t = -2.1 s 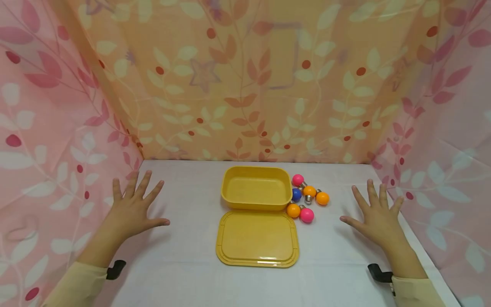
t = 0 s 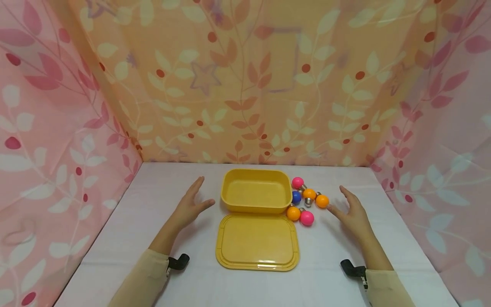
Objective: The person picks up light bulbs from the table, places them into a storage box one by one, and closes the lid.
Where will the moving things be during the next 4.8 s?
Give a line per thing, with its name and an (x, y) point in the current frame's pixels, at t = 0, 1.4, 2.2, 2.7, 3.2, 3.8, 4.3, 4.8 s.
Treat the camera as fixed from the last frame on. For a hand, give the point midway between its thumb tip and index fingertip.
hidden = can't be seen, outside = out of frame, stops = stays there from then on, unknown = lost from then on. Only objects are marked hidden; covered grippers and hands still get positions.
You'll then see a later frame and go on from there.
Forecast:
orange light bulb: (322, 201) (322, 201) (322, 202) (324, 202) (323, 195) (304, 182) (280, 174) (260, 172)
left hand: (207, 190) (223, 197) stops
right hand: (335, 196) (326, 201) (325, 202) (328, 202) (327, 194) (306, 181) (281, 174) (260, 172)

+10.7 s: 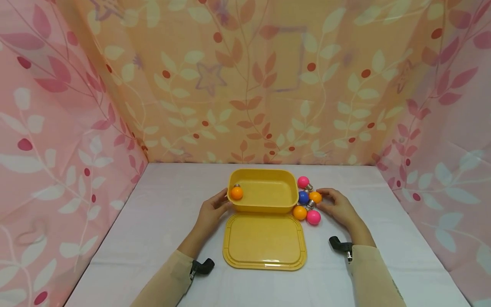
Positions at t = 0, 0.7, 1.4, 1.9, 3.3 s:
orange light bulb: (315, 198) (319, 195) (322, 186) (314, 179) (260, 167)
right hand: (316, 199) (320, 195) (324, 187) (316, 179) (260, 166)

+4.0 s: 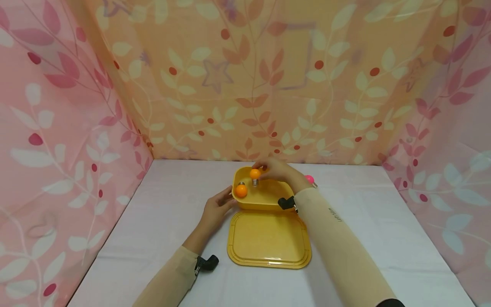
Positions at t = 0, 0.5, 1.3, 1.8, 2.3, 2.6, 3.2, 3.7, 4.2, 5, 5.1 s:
orange light bulb: (255, 175) (253, 179) (252, 184) stops
right hand: (255, 174) (251, 179) (255, 177) (270, 174) (286, 179) (298, 187) (309, 206) (315, 214) (316, 218) (322, 217) (322, 217)

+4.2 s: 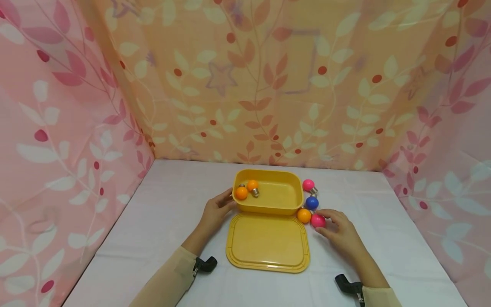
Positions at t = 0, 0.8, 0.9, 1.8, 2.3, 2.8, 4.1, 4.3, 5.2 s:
pink light bulb: (318, 221) (322, 220) (322, 220) (322, 219) (322, 208) (315, 194) (282, 182) (277, 183) (266, 186)
right hand: (316, 221) (322, 221) (322, 221) (322, 219) (324, 209) (317, 194) (281, 183) (276, 183) (264, 185)

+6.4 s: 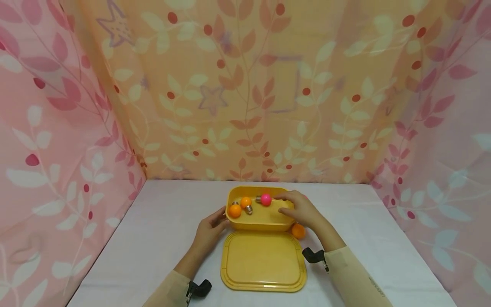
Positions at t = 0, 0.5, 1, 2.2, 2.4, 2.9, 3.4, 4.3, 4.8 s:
right hand: (276, 206) (294, 208) (303, 205) (309, 210) stops

